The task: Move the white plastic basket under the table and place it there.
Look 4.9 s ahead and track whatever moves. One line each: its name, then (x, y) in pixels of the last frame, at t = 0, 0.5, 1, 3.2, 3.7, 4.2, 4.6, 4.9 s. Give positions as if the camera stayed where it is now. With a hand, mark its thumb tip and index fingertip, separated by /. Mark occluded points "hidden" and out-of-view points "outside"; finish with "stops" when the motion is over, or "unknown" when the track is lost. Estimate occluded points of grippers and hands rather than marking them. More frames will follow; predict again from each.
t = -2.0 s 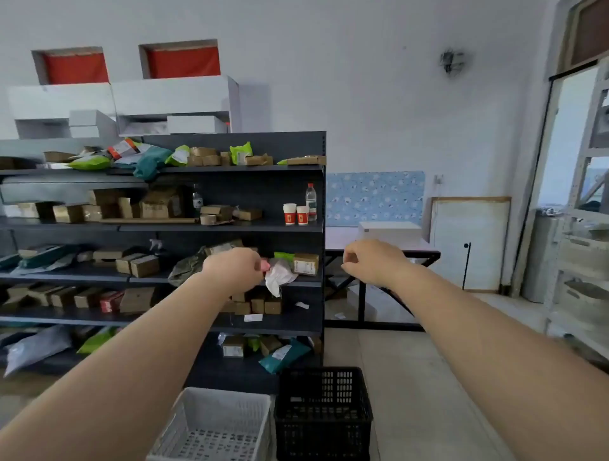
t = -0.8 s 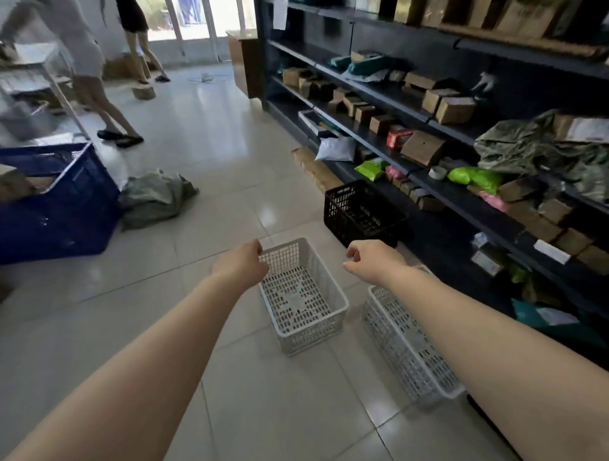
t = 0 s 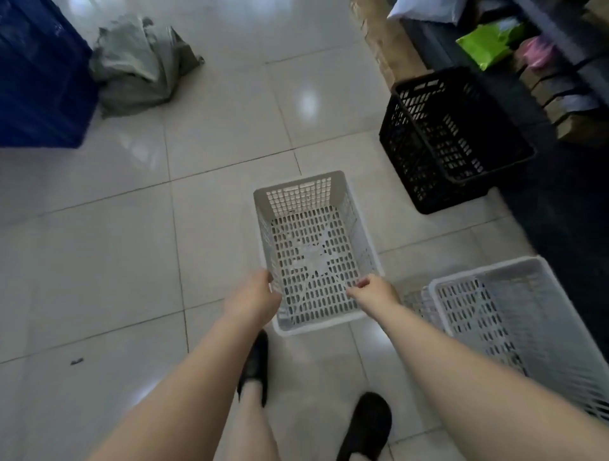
left hand: (276, 290)/(271, 276) (289, 204)/(289, 188) (288, 190)/(291, 177) unknown
right hand: (346, 287)/(352, 292) (337, 276)/(360, 283) (333, 310)/(343, 332) unknown

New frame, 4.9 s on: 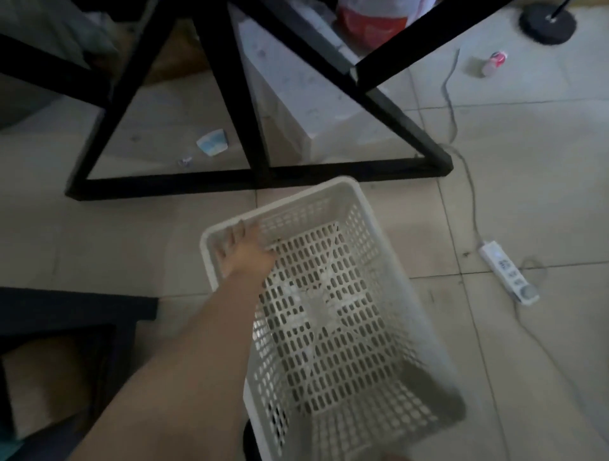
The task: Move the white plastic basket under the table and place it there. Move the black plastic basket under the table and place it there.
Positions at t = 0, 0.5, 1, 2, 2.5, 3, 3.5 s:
white plastic basket: hidden hidden (295, 261) (284, 307) stops
black plastic basket: (186, 449) (186, 449) (186, 449) (186, 449) outside outside outside

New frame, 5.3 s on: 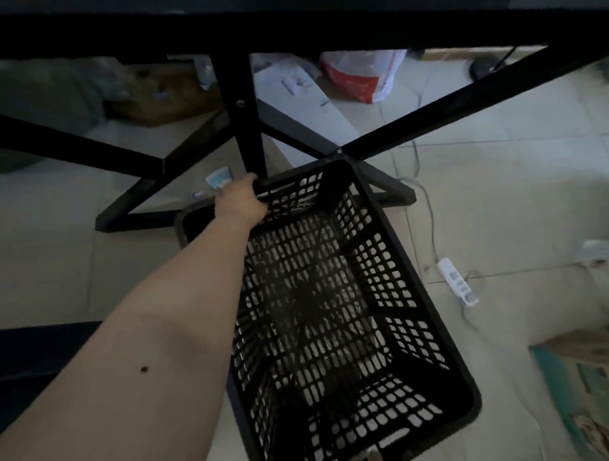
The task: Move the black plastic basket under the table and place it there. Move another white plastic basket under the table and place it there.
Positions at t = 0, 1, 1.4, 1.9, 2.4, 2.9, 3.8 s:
black plastic basket: (328, 314) (318, 282) (314, 273) (315, 276) (312, 288) stops
left hand: (262, 206)/(254, 178) (220, 266)/(212, 258) (220, 263)/(215, 255) (225, 261)/(208, 248) outside unknown
right hand: (303, 413)/(314, 421) (402, 259)/(409, 266) (395, 252)/(403, 259) (400, 247)/(406, 247) outside/(363, 428) unknown

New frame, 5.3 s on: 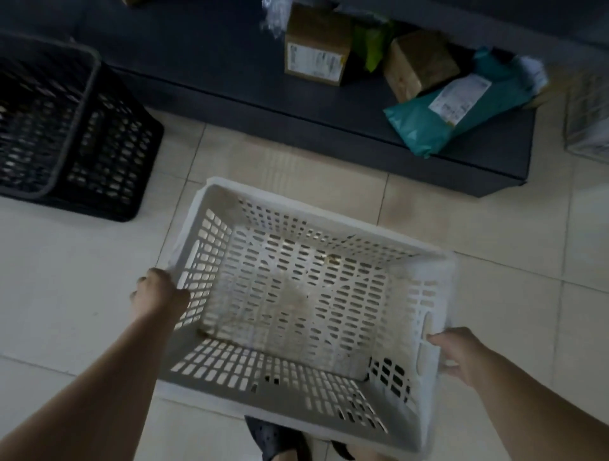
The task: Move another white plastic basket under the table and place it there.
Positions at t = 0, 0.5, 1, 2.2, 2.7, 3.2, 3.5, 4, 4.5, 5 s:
white plastic basket: (304, 309) (553, 439) hidden hidden hidden hidden outside outside outside hidden

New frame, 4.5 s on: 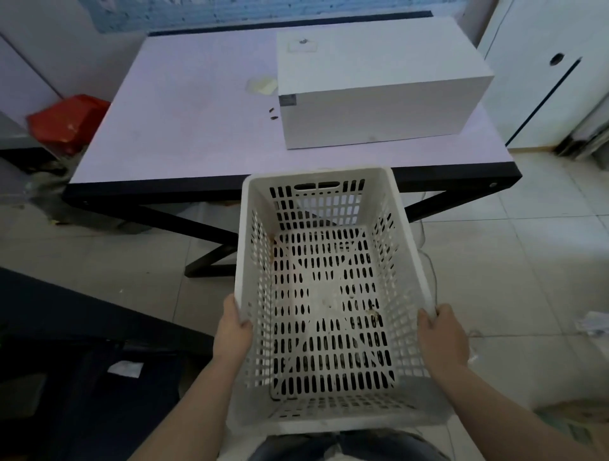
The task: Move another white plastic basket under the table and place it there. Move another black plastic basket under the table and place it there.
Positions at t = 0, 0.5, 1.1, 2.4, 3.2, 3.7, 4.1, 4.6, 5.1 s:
left hand: (246, 321)/(242, 294) (247, 353)/(240, 338) outside/(203, 455) outside unknown
right hand: (425, 309)/(430, 320) (380, 307)/(383, 279) (281, 401)/(301, 422) outside outside outside outside outside outside

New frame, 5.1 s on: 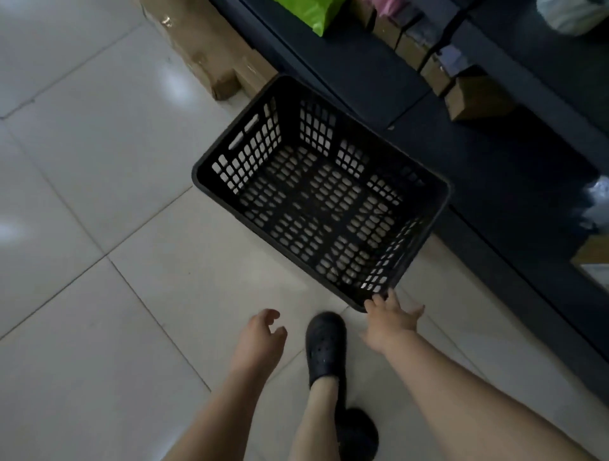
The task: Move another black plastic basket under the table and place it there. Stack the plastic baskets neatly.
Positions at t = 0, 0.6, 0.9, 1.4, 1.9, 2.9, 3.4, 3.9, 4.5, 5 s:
black plastic basket: (322, 195) (355, 272) (360, 310) outside hidden hidden hidden hidden hidden hidden
left hand: (279, 328)/(276, 314) (258, 284)/(246, 262) (245, 287)/(243, 281) (387, 414)/(371, 419) unknown
right hand: (367, 326)/(366, 297) (456, 356)/(465, 351) (501, 381)/(502, 393) unknown

